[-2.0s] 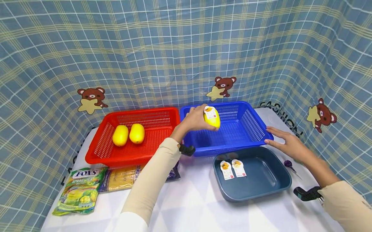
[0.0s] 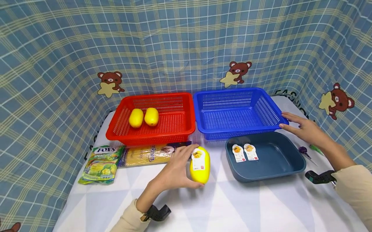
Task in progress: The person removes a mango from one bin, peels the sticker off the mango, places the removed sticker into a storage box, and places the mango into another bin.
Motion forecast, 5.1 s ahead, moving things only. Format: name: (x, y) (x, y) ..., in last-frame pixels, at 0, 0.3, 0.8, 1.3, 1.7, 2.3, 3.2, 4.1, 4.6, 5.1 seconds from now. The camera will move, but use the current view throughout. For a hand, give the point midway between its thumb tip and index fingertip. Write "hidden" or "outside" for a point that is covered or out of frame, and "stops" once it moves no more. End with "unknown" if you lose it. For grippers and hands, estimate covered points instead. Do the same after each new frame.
yellow mango: (200, 166) (199, 174) stops
white fruit label sticker: (198, 159) (197, 168) (196, 170) (195, 170) (196, 171) (195, 171) (225, 156) (265, 153) stops
left hand: (200, 165) (198, 173) stops
right hand: (280, 120) (280, 120) (279, 120) (245, 135) (209, 156) (195, 163) (230, 148) (263, 147) stops

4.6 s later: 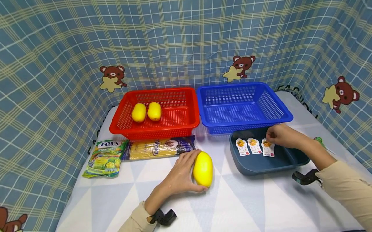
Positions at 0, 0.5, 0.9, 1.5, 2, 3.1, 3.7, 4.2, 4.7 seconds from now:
right hand: (266, 141) (265, 141) (263, 141) (264, 140) (260, 140) (223, 156) (210, 165) (205, 169) (202, 170)

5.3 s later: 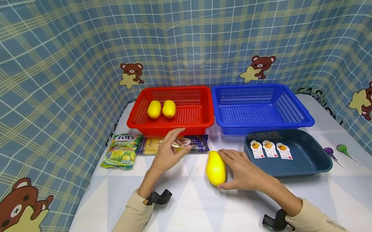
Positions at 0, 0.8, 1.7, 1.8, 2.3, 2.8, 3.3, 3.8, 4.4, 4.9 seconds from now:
yellow mango: (216, 169) (215, 170) (217, 159) (217, 153) (211, 125) (200, 100) (188, 90) (184, 89) (179, 96) (179, 100)
left hand: (186, 138) (134, 116) (132, 121) stops
right hand: (216, 169) (216, 171) (217, 160) (217, 155) (212, 127) (201, 100) (188, 89) (182, 89) (178, 96) (178, 100)

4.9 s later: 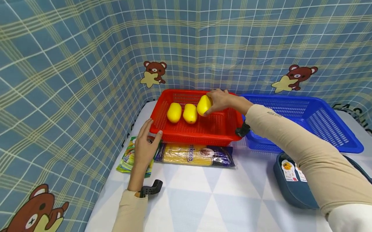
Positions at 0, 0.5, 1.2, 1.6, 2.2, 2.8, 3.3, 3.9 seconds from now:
yellow mango: (204, 106) (201, 108) (205, 110) (204, 115) stops
right hand: (204, 105) (200, 107) (204, 109) (203, 113) (205, 107) (215, 106) (234, 118) (259, 136)

